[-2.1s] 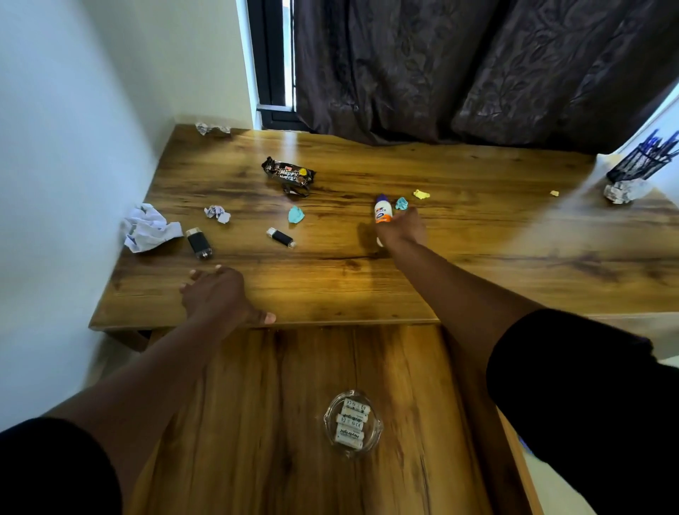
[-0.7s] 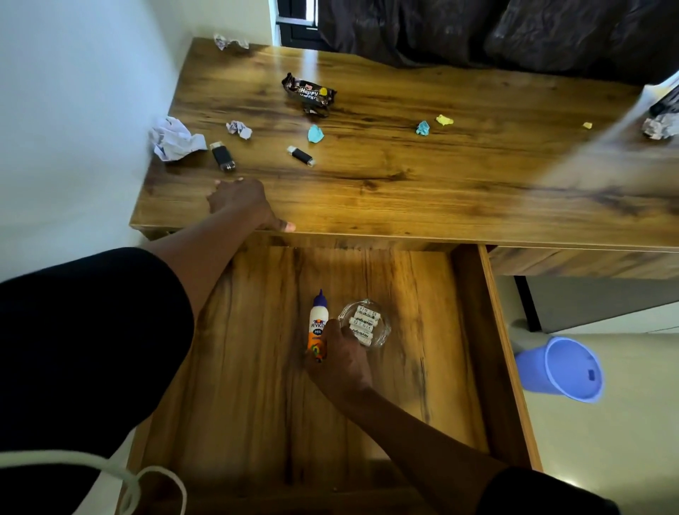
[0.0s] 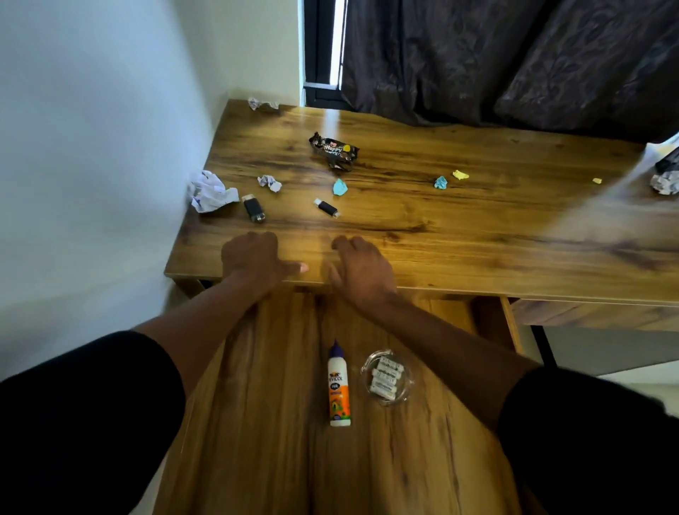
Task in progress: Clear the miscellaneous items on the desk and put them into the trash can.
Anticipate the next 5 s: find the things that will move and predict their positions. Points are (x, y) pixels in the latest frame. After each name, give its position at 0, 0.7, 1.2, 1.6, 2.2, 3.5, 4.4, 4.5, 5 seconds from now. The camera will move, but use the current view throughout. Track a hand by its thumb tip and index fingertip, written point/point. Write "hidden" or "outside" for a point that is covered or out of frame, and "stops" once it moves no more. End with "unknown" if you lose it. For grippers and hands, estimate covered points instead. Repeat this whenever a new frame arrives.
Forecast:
wide black USB adapter: (254, 208) (293, 238) (325, 263) (407, 383) (423, 464) (426, 408) stops
slim black USB drive: (327, 208) (343, 226) (356, 240) (432, 343) (443, 442) (453, 412) (453, 412) (453, 412) hidden
wooden desk drawer: (339, 414) (339, 414) (339, 414) (339, 414) (339, 414) (364, 439) (360, 396) (361, 388) (356, 357)
left hand: (304, 265)/(269, 254) (265, 223)/(261, 211) (329, 281)/(330, 239) (411, 405)/(405, 356) (414, 483)/(421, 430) outside outside/(401, 488) (410, 502)/(402, 451) (401, 423)/(398, 329)
right hand: (332, 265)/(334, 242) (325, 219)/(317, 210) (353, 256)/(345, 235) (418, 344)/(417, 332) (429, 438)/(426, 425) outside (420, 514)/(418, 493) (419, 499)/(416, 479) (414, 420)/(416, 352)

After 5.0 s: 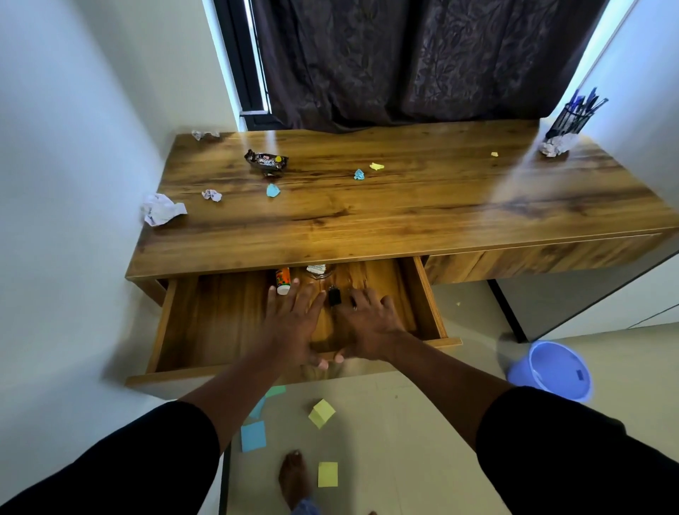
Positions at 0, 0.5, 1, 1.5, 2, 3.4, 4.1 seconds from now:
wooden desk drawer: (294, 322) (293, 305) (290, 294) (285, 284) (278, 274) (294, 262) hidden
left hand: (329, 363)/(320, 290) (328, 331)/(319, 260) (321, 310)/(318, 250) (320, 292)/(318, 253) (318, 271)/(315, 261) (306, 265)/(309, 246) (330, 228)/(325, 190)
right hand: (336, 357)/(336, 306) (333, 325)/(337, 265) (330, 304)/(337, 250) (327, 286)/(335, 254) (324, 271)/(333, 254) (343, 243)/(345, 245) (377, 186)/(356, 167)

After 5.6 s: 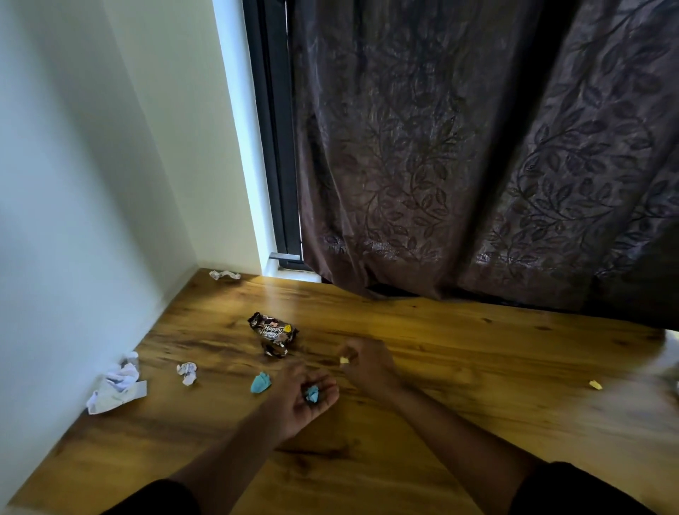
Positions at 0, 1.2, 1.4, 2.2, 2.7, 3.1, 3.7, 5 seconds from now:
crumpled teal paper ball: (312, 394) (175, 420) (163, 424) (113, 441) hidden hidden hidden hidden
crumpled yellow paper scrap: (345, 360) (187, 404) (175, 408) (128, 424) hidden hidden hidden hidden
crumpled light blue paper: (260, 383) (221, 382) (162, 424) (120, 450) (102, 454) (66, 483) (113, 433) hidden
small crumpled white paper: (187, 373) (187, 373) (187, 373) (170, 385) (111, 429) (76, 459) hidden hidden
large crumpled white paper: (117, 387) (117, 387) (117, 387) (117, 387) (117, 387) (117, 387) (124, 403) (138, 398)
left hand: (309, 364)/(328, 378) (175, 384)/(204, 389) (169, 383)/(188, 384) (108, 406)/(145, 406) (92, 411)/(117, 407) (58, 435)/(93, 431) (76, 391)/(116, 396) (84, 372)/(127, 339)
right hand: (342, 365)/(337, 355) (220, 391)/(216, 380) (160, 410)/(160, 402) (163, 394)/(154, 390) (106, 396)/(101, 387) (115, 418)/(100, 415) (110, 426)/(104, 423) (209, 301)/(217, 282)

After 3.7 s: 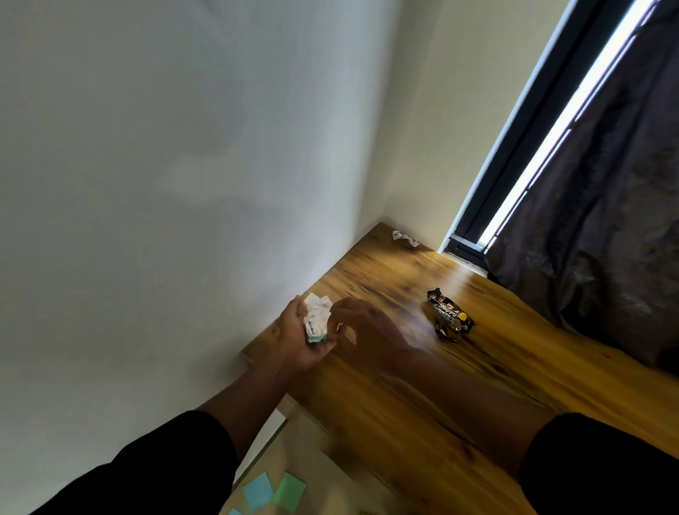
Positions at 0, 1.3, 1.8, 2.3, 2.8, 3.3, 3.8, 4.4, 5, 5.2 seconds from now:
large crumpled white paper: (317, 316) (322, 316) (323, 316) (357, 313) (387, 331) (387, 335) (407, 336) (477, 386) (559, 440) (588, 460)
twisted white paper scrap: (405, 239) (405, 239) (402, 234) (371, 278) (394, 314) hidden hidden hidden hidden hidden
dark snack wrapper: (450, 312) (450, 312) (450, 312) (450, 312) (450, 312) (448, 309) (456, 306) (513, 360) (577, 413) (630, 448)
left hand: (307, 294)/(319, 309) (298, 278)/(336, 266) (306, 276)/(336, 267) (350, 264)/(374, 280) (406, 301)/(409, 313) (412, 306)/(398, 320) (433, 320)/(428, 314) (506, 341)/(526, 369) (601, 441)/(571, 406) (635, 424)/(618, 433)
right hand: (335, 337)/(330, 332) (395, 259)/(403, 244) (404, 252)/(404, 244) (382, 290)/(384, 280) (422, 323)/(405, 316) (451, 332)/(458, 321) (468, 318)/(464, 316) (497, 389)/(497, 362) (593, 438)/(576, 419) (647, 468)/(631, 452)

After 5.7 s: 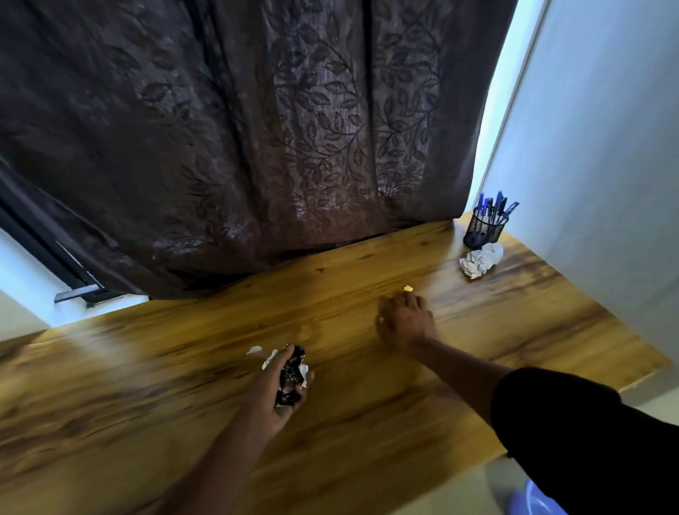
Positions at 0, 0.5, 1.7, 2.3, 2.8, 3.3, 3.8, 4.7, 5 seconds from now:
large crumpled white paper: (303, 374) (332, 349) hidden (408, 303) (425, 300) hidden hidden hidden hidden
dark snack wrapper: (291, 376) (316, 352) (363, 333) (387, 313) (400, 311) (402, 313) (402, 335) (560, 361) (614, 407)
crumpled white paper ball: (481, 260) (481, 260) (481, 260) (484, 258) (467, 265) (426, 278) (425, 312) (606, 401) outside
left hand: (298, 350)/(303, 357) (327, 324)/(330, 335) (370, 306)/(378, 316) (402, 285)/(408, 295) (419, 282)/(421, 292) (424, 282)/(435, 282) (426, 314)/(445, 312) (589, 370)/(630, 388) outside
right hand: (382, 320)/(386, 306) (408, 307)/(407, 307) (369, 320)/(375, 316) (468, 281)/(464, 248) (468, 278)/(461, 269) (427, 291)/(425, 258) (428, 315)/(424, 292) (615, 414)/(624, 375) outside

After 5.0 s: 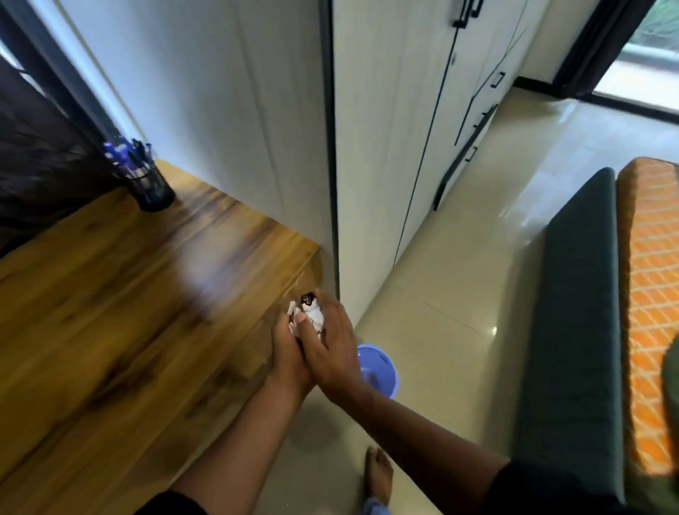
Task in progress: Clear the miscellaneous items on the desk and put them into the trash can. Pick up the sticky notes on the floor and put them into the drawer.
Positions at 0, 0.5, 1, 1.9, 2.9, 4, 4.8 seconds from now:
dark snack wrapper: (308, 299) (349, 368) (358, 399) (375, 377) (375, 377) hidden hidden
crumpled white paper ball: (311, 317) (366, 358) (363, 377) (362, 374) hidden hidden hidden
left hand: (297, 306)/(325, 300) (357, 359)/(371, 357) (353, 367)/(366, 374) (344, 375)/(356, 382) outside outside outside
right hand: (302, 315)/(315, 290) (363, 352)/(363, 344) (369, 368)/(367, 374) (369, 368)/(365, 375) outside outside outside

